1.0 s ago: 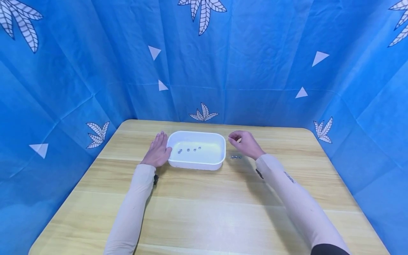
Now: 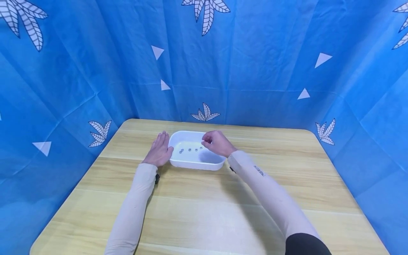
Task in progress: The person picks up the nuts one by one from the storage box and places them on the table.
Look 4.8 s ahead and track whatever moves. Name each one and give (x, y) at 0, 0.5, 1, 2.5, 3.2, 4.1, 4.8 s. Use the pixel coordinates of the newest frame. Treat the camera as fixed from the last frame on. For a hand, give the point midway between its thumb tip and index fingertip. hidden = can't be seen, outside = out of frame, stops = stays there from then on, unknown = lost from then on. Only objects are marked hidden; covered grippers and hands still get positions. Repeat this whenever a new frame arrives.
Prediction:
right hand: (199, 143) (194, 148) (193, 149) (194, 154) stops

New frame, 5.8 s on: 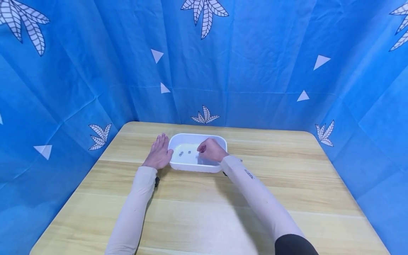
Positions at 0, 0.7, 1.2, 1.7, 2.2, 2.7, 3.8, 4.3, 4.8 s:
small metal nut: (198, 152) (202, 150) (207, 150) (214, 149) (221, 148) (232, 149) (242, 157) (244, 159) (244, 160)
right hand: (196, 154) (200, 151) (204, 150) (210, 147) (217, 146) (228, 147) (240, 156) (242, 160) (242, 161)

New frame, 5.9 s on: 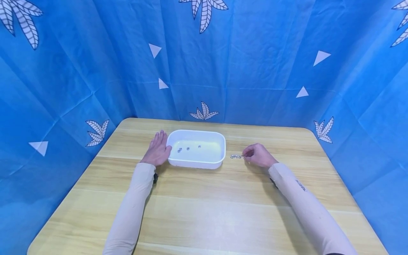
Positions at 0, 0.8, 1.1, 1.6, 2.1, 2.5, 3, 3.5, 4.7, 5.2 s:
right hand: (242, 158) (240, 158) (240, 156) (232, 144) (214, 142) (200, 143) (189, 148) (178, 153) (174, 150) (174, 154)

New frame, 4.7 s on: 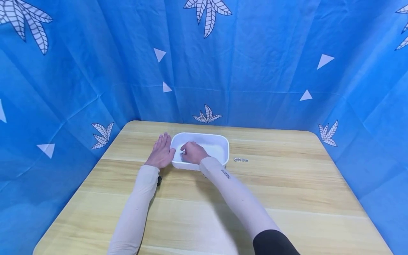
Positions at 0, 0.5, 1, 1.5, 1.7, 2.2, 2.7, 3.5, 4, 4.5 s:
small metal nut: (182, 154) (182, 154) (183, 154) (185, 155) (186, 156) hidden hidden hidden (191, 153) (195, 152)
right hand: (178, 153) (178, 157) (180, 156) (184, 158) (184, 158) (184, 156) (185, 156) (186, 153) (189, 156) (193, 156)

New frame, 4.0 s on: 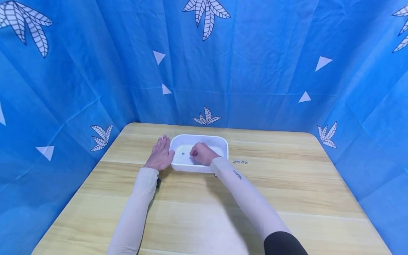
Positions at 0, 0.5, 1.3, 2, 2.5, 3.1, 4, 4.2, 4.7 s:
small metal nut: (191, 155) (195, 154) (201, 153) (206, 153) (213, 150) (222, 148) (234, 159) (234, 163) (234, 165)
right hand: (188, 157) (192, 157) (199, 155) (203, 153) (210, 150) (219, 148) (231, 160) (232, 163) (232, 166)

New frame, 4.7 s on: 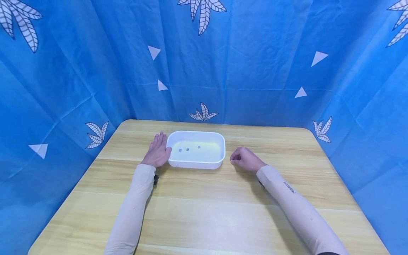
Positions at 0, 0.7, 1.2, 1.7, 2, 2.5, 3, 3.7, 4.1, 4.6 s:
right hand: (229, 162) (229, 162) (233, 152) (222, 143) (211, 141) (200, 142) (194, 145) (193, 147) stops

